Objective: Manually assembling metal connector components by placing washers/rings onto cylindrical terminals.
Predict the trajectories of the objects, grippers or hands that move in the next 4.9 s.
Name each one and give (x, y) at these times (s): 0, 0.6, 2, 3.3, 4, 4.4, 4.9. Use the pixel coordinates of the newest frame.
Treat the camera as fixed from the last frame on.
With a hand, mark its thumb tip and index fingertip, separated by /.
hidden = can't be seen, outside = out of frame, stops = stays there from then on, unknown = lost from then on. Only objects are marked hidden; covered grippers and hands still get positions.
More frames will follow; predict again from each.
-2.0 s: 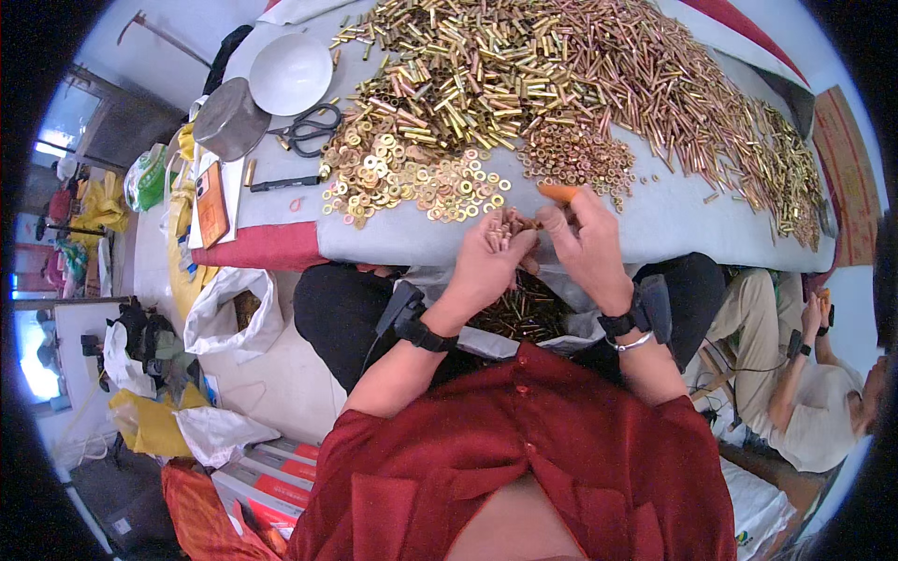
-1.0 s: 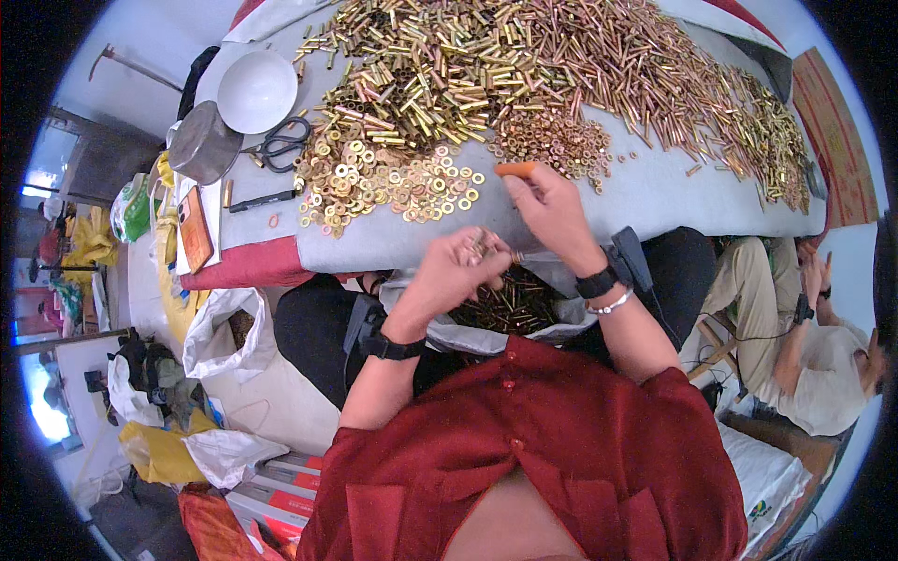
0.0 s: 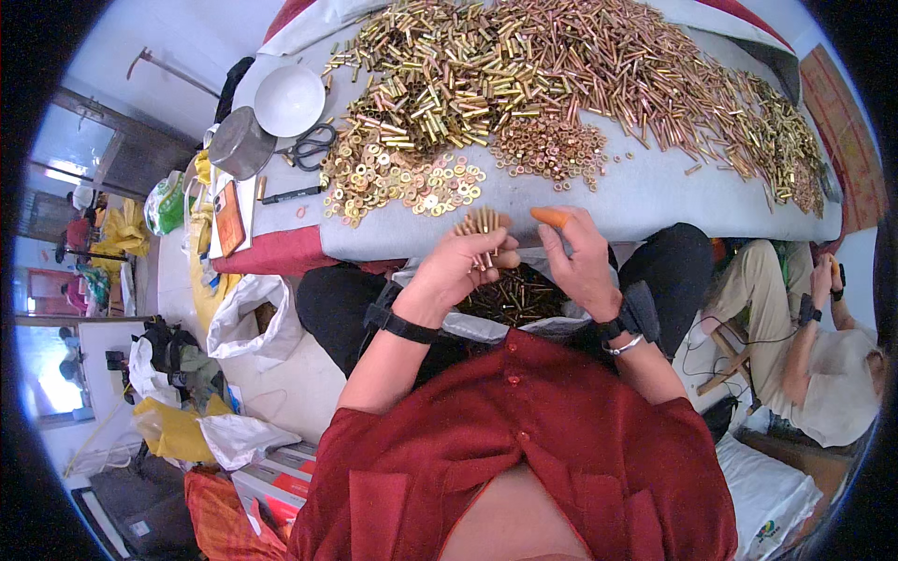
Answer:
bunch of copper-colored bolts: (480, 231) (401, 188) (481, 211) (477, 211) (457, 194) (459, 197) (483, 212)
brass cylindrical sleeve: hidden hidden (517, 197) (508, 209) (484, 186) (487, 191) (502, 202)
left hand: (498, 228)/(503, 225) (391, 153)/(399, 151) (510, 211)/(511, 216) (503, 212)/(503, 215) (481, 190)/(480, 192) (484, 194)/(480, 192) (504, 211)/(498, 208)
right hand: (545, 232)/(539, 217) (430, 225)/(429, 185) (525, 198)/(524, 183) (523, 199)/(523, 194) (505, 173)/(511, 164) (511, 183)/(515, 178) (516, 199)/(519, 192)

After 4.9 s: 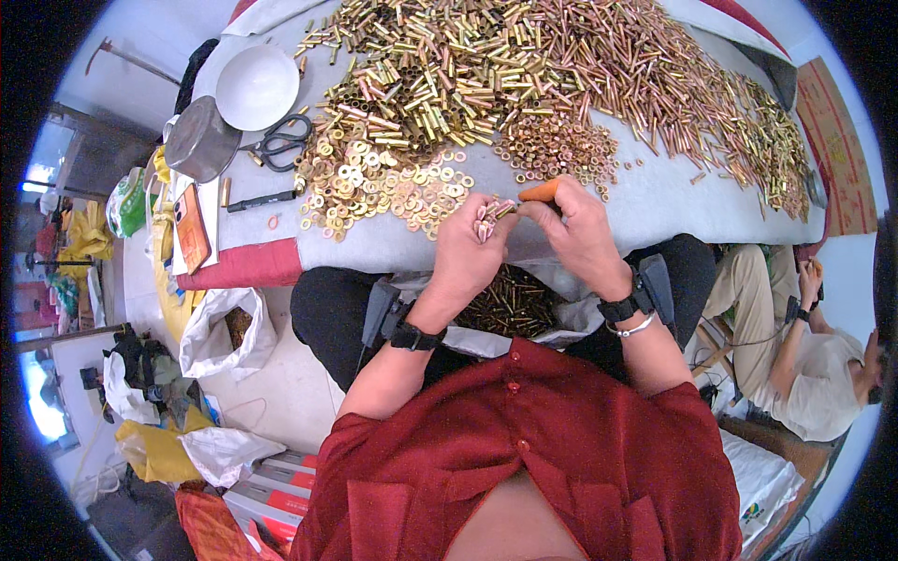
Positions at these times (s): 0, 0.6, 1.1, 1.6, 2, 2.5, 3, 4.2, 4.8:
bunch of copper-colored bolts: (488, 219) (465, 208) (478, 237) (464, 212) (481, 223) (445, 204) (481, 223) (477, 217) (499, 229)
brass cylindrical sleeve: (511, 209) (501, 198) (517, 241) hidden hidden hidden hidden hidden hidden
brass cylindrical sleeve: hidden hidden hidden hidden (515, 194) (476, 200) (511, 220) (510, 211) (522, 218)
left hand: (512, 219)/(504, 214) (496, 204)/(496, 208) (509, 241)/(501, 243) (490, 216)/(488, 209) (507, 229)/(505, 233) (473, 201)/(472, 205) (510, 228)/(506, 231) (503, 221)/(496, 216) (516, 228)/(508, 221)
right hand: (529, 208)/(532, 200) (587, 167)/(519, 172) (517, 173)/(517, 165) (502, 156)/(494, 137) (516, 206)/(514, 190) (490, 200)/(492, 185) (523, 212)/(523, 211) (526, 212)/(519, 197) (542, 220)/(542, 211)

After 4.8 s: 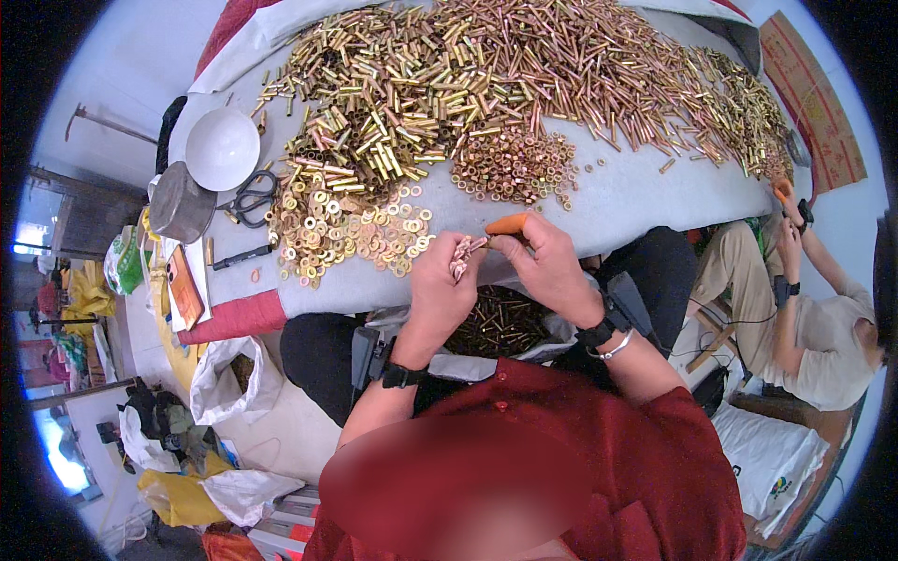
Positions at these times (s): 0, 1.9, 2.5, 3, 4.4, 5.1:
bunch of copper-colored bolts: (462, 257) (446, 254) (436, 246) (446, 250) (424, 240) (423, 240)
brass cylindrical sleeve: hidden hidden (482, 210) (489, 224) (452, 228) (448, 225)
left hand: (478, 253)/(470, 247) (469, 258)/(468, 248) (466, 241)/(463, 237) (479, 248)/(476, 247) (453, 234)/(451, 231) (452, 233)/(447, 228)
right hand: (499, 242)/(499, 233) (415, 166)/(418, 145) (496, 206)/(488, 195) (503, 219)/(495, 206) (485, 218)/(493, 207) (483, 200)/(489, 192)

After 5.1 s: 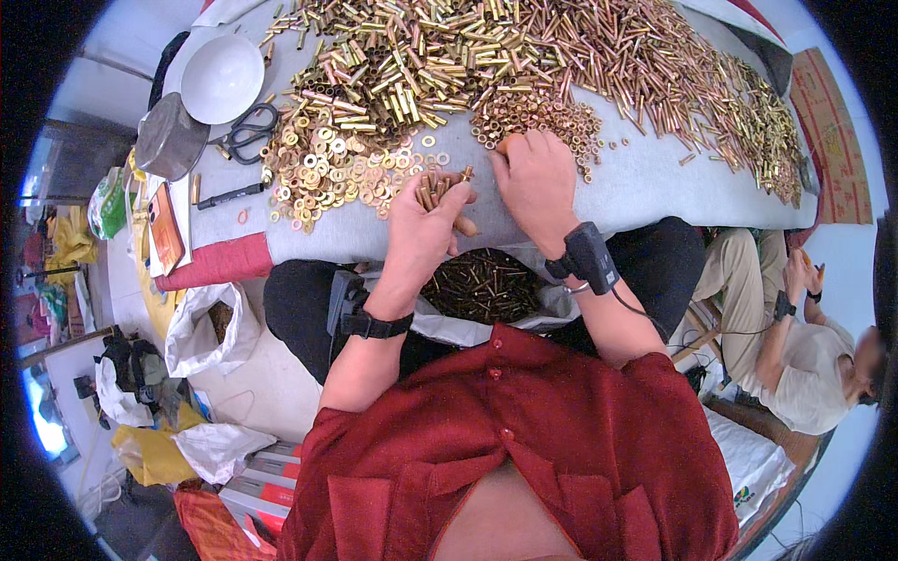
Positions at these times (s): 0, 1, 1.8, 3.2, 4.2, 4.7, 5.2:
bunch of copper-colored bolts: (434, 191) (465, 202) (460, 217) (439, 211) (446, 204) (420, 194) (438, 199)
brass cylindrical sleeve: (463, 178) (492, 195) hidden hidden hidden hidden hidden
brass cylindrical sleeve: hidden hidden hidden (474, 196) (480, 199) (453, 184) (473, 190)
left hand: (467, 187)/(460, 181) (494, 202)/(489, 199) (494, 226)/(495, 219) (479, 211)/(478, 215) (480, 205)/(480, 200) (451, 191)/(448, 185) (471, 197)/(466, 195)
right hand: (501, 157)/(510, 150) (506, 177)/(514, 171) (492, 136)/(486, 143) (493, 212)/(482, 195) (496, 203)/(498, 193) (487, 149)/(496, 140) (487, 180)/(489, 169)

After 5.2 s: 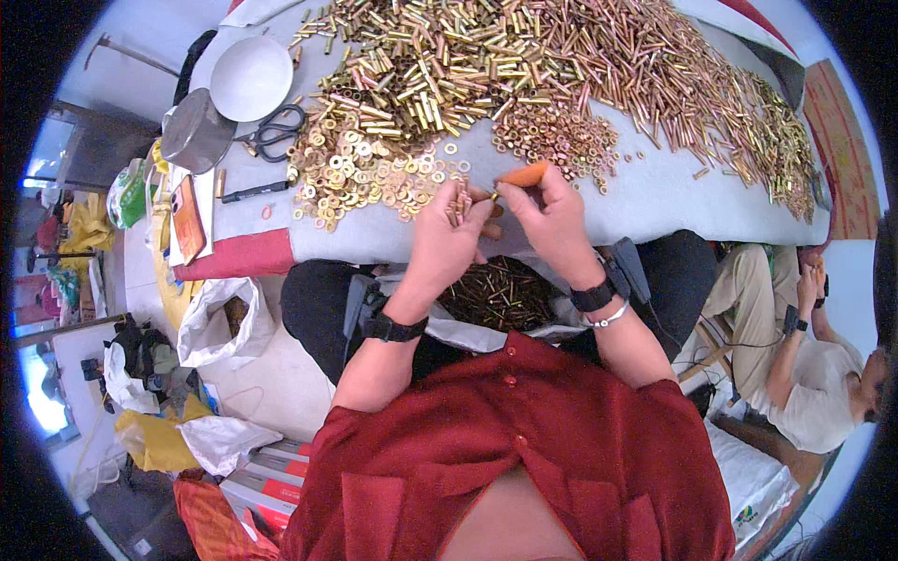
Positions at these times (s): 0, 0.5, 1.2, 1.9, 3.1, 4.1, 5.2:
bunch of copper-colored bolts: (459, 205) (476, 209) (468, 208) (472, 215) (475, 218) (473, 224) (486, 228)
left hand: (490, 204)/(485, 202) (500, 208)/(496, 207) (495, 204)/(491, 194) (498, 213)/(493, 206) (503, 218)/(497, 206) (498, 224)/(494, 219) (512, 227)/(507, 224)
right hand: (506, 188)/(508, 178) (521, 196)/(519, 183) (515, 195)/(512, 182) (517, 217)/(516, 209) (534, 221)/(524, 210) (529, 230)/(525, 219) (529, 230)/(526, 221)

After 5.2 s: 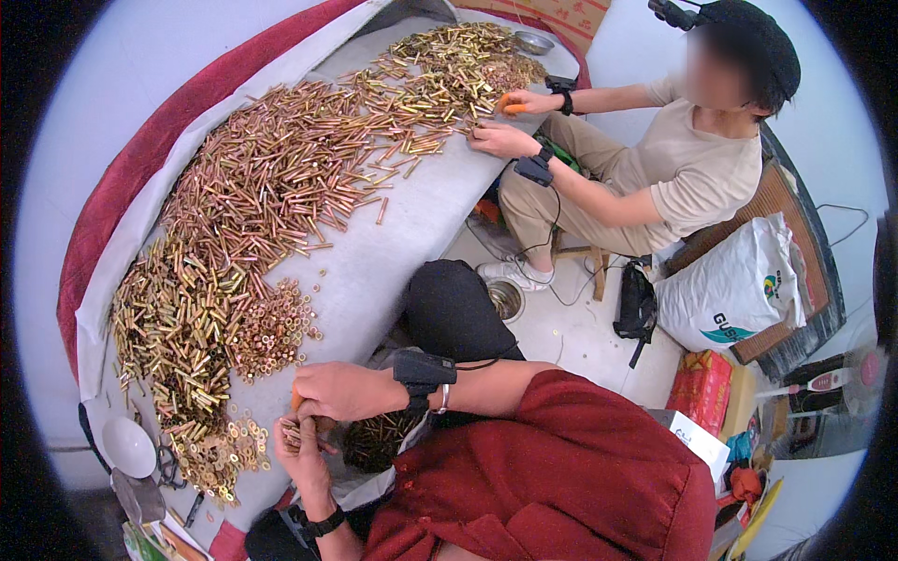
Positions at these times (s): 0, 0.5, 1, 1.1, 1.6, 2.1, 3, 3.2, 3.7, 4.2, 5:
bunch of copper-colored bolts: (292, 435) (292, 437) (292, 436) (290, 435) (291, 440) (307, 442) (302, 439) (299, 439) (302, 433) (247, 438) (238, 436)
left hand: (304, 418)/(302, 417) (302, 418)/(301, 419) (308, 418)/(302, 414) (307, 419)/(301, 413) (303, 425)/(297, 412) (313, 437)/(316, 425) (314, 431)/(319, 420) (312, 424)/(313, 417) (312, 418)/(314, 419) (251, 427)/(253, 420) (239, 421)/(243, 416)
right hand: (302, 420)/(303, 409) (304, 411)/(310, 390) (305, 414)/(307, 399) (296, 414)/(294, 398) (294, 414)/(304, 421) (304, 423)/(297, 421) (310, 427)/(308, 413) (309, 427)/(312, 412) (313, 413)/(322, 402) (350, 391)/(353, 387) (249, 376)/(239, 368)

